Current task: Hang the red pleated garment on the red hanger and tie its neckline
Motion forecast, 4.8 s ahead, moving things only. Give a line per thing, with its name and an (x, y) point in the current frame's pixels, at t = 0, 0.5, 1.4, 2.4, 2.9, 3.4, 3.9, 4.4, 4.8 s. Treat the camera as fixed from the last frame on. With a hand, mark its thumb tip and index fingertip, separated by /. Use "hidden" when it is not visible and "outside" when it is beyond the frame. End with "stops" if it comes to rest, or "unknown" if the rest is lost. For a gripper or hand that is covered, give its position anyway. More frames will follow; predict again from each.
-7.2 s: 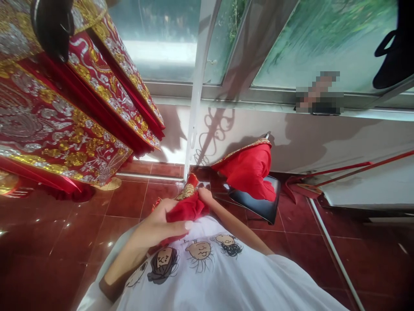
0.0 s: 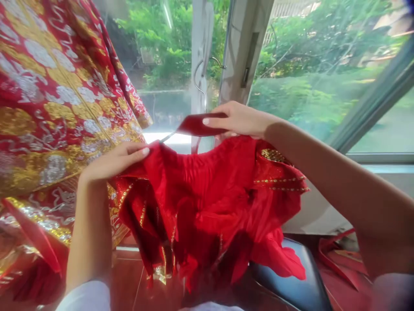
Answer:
red pleated garment with gold trim: (204, 203) (211, 209) (201, 204) (205, 199) (209, 200) (212, 200) (210, 202) (209, 198) (216, 191)
left hand: (156, 154)/(158, 160) (143, 117)/(130, 140) (152, 147)/(148, 153) (143, 126)/(134, 149) (143, 153)/(141, 164) (145, 155)/(147, 156) (157, 144)/(140, 157) (160, 144)/(144, 152) (202, 250)/(206, 241)
right hand: (207, 122)/(212, 120) (197, 128)/(209, 136) (291, 162)/(264, 160) (258, 127)/(244, 129) (268, 148)/(255, 143) (266, 138)/(254, 137) (251, 137)/(246, 142) unknown

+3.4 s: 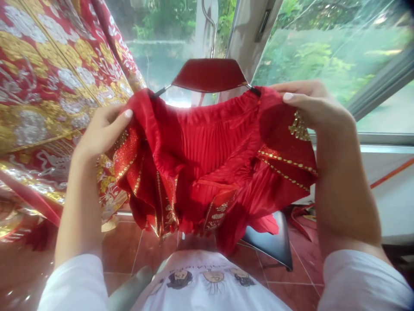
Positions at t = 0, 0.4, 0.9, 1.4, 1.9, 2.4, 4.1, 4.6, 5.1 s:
red pleated garment with gold trim: (207, 168) (205, 170) (205, 167) (212, 159) (212, 160) (209, 156) (210, 159) (210, 156) (209, 153)
left hand: (135, 113)/(138, 117) (147, 97)/(127, 114) (151, 97)/(133, 111) (195, 210)/(200, 203) (191, 185)/(190, 185) (193, 209)/(193, 212) (191, 195)/(189, 203) unknown
right hand: (276, 96)/(262, 97) (260, 94)/(252, 102) unknown

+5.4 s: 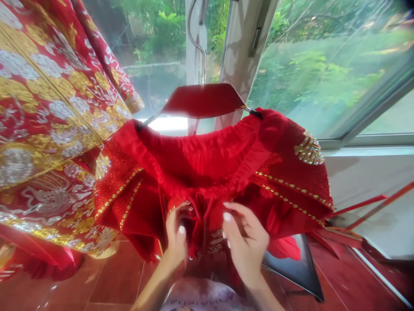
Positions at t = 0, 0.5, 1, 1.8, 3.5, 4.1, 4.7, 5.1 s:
red pleated garment with gold trim: (207, 186) (209, 186) (210, 191) (212, 195) (206, 193) (209, 198) (208, 190) (210, 203)
left hand: (182, 223)/(187, 206) (189, 225)/(196, 229) (196, 238)/(204, 245) (189, 214)/(196, 211) (196, 231)/(199, 220) unknown
right hand: (221, 216)/(220, 208) (199, 216)/(194, 225) (189, 226)/(181, 234) (191, 230)/(187, 243) (199, 233)/(186, 233) (256, 199)/(248, 202) (217, 182)/(212, 184) (219, 177)/(238, 199)

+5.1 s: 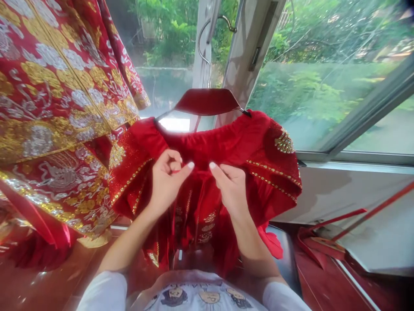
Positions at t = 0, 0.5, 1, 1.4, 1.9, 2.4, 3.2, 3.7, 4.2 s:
left hand: (192, 165)/(179, 166) (163, 172)/(165, 173) (193, 167)/(191, 169) (192, 170)/(193, 172) (178, 167)/(180, 167) (187, 164)/(183, 163) (183, 165)/(180, 164) (182, 165)/(174, 165) (135, 145)/(127, 123)
right hand: (213, 165)/(227, 185) (218, 172)/(222, 186) (207, 164)/(193, 158) (200, 167)/(187, 162) (218, 168)/(213, 171) (217, 163)/(213, 164) (228, 164)/(226, 162) (225, 161)/(228, 161) (287, 146)/(295, 131)

